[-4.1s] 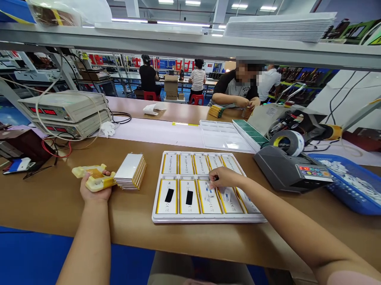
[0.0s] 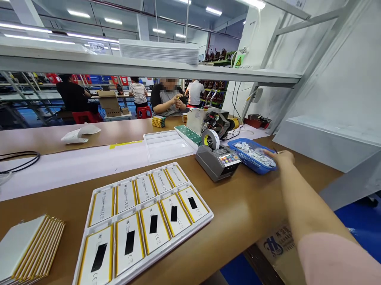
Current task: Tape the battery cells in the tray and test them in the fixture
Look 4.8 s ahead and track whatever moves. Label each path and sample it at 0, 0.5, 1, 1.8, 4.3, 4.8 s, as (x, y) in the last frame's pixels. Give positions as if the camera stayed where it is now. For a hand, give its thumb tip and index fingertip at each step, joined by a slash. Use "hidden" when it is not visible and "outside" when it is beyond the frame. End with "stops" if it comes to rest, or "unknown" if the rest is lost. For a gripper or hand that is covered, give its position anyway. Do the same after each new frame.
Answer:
yellow plastic fixture: hidden hidden (58, 250) (142, 213) hidden hidden
battery cell with black tape: (192, 203) (192, 203) (192, 203) (141, 192) hidden hidden
battery cell with black tape: (174, 214) (174, 214) (174, 214) (174, 214) (175, 223) (179, 220)
right hand: (267, 146)/(277, 151) (198, 192)/(202, 193) (193, 189)/(197, 193) (168, 174)/(173, 175) (174, 215)/(177, 218) (178, 215)/(185, 216)

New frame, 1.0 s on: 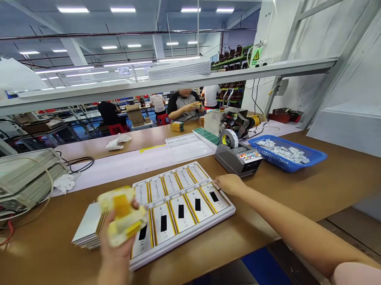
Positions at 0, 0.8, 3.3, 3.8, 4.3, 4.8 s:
yellow plastic fixture: (122, 214) (172, 197) hidden hidden (149, 215) (149, 211)
battery cell with black tape: (214, 197) (169, 183) hidden hidden hidden hidden
battery cell with black tape: (198, 205) (198, 205) (199, 209) (203, 206) (157, 204) (143, 199)
left hand: (126, 207)/(131, 194) (157, 176)/(171, 172) unknown
right hand: (213, 182)/(217, 186) (190, 168)/(194, 170) (197, 203)/(201, 206) (201, 203)/(208, 205) unknown

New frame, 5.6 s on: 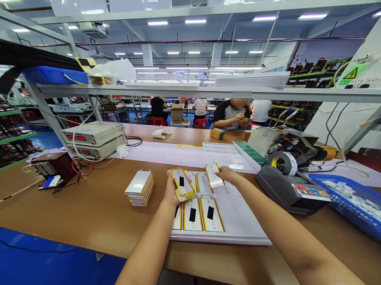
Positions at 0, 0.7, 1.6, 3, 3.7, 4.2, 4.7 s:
yellow plastic fixture: (185, 194) (181, 194) (180, 196) (180, 189) (164, 177) (166, 181) hidden
battery cell with black tape: (211, 214) (211, 214) (211, 214) (211, 214) (221, 200) (217, 205) (218, 207)
white yellow-edged battery cell: (214, 175) (184, 180) (179, 176) (182, 180) (167, 168) (170, 171) hidden
thin dark pick tool: hidden (216, 192) (185, 177) hidden hidden hidden hidden
left hand: (169, 171)/(184, 172) (169, 171)/(185, 171) (176, 174)/(185, 175) (183, 180)/(185, 174) (163, 164)/(166, 161) (167, 169)/(169, 161) unknown
right hand: (212, 173)/(213, 175) (218, 188)/(218, 192) (175, 187)/(184, 174) (224, 203)/(223, 204) (224, 198)/(225, 204) (221, 201)/(221, 207) (222, 201)/(223, 210)

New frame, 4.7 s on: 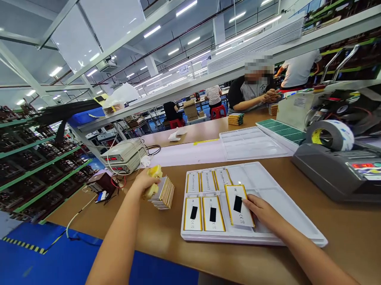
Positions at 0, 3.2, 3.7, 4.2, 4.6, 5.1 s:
yellow plastic fixture: hidden (207, 202) (211, 193) (205, 201) (199, 208) (186, 191)
battery cell with black tape: (239, 205) hidden hidden (243, 201) (201, 187) (184, 179)

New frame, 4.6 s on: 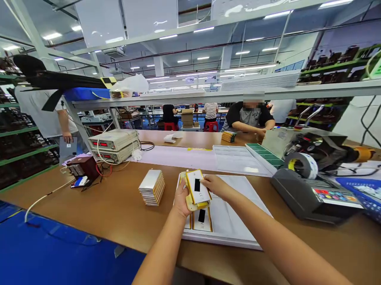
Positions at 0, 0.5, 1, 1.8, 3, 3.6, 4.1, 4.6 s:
yellow plastic fixture: (194, 204) (180, 188) (178, 188) (177, 189) (176, 179) (149, 174) (154, 173) (183, 192)
battery cell with black tape: (198, 186) (180, 177) (177, 178) hidden hidden hidden hidden hidden
battery cell with black tape: (202, 218) (202, 218) (202, 218) (202, 218) (210, 204) (219, 209) stops
white yellow-edged battery cell: (215, 190) (215, 190) (209, 185) (176, 176) (175, 172) hidden hidden hidden
left hand: (187, 180)/(197, 178) (170, 168)/(182, 169) (169, 171)/(180, 172) (169, 171)/(179, 168) (175, 172)/(176, 169) (154, 175)/(149, 164) (158, 174)/(152, 167) (178, 179)/(189, 183)
right hand: (200, 180)/(202, 186) (222, 179)/(220, 179) (212, 179)/(215, 184) (191, 169)/(196, 175) (209, 198)/(213, 203) (222, 203)/(225, 209) (223, 203)/(225, 209) (218, 199)/(221, 206)

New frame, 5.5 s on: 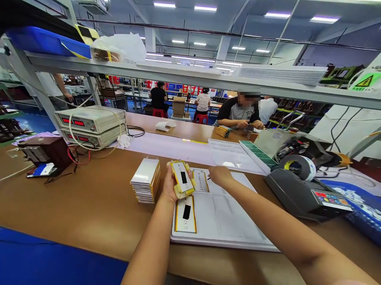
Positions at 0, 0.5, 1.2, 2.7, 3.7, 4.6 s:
yellow plastic fixture: (184, 191) (180, 190) (182, 192) hidden (162, 222) (165, 215)
battery cell with black tape: (186, 214) (186, 214) (186, 214) (186, 214) (186, 214) (185, 203)
white yellow-edged battery cell: (201, 180) (198, 180) (183, 175) hidden hidden hidden
thin dark pick tool: (208, 178) hidden hidden (210, 203) (199, 210) hidden
right hand: (208, 176)/(210, 175) (199, 173)/(205, 181) (184, 173)/(186, 174) (214, 204)/(209, 200) (204, 206)/(203, 209) (190, 195)/(184, 191)

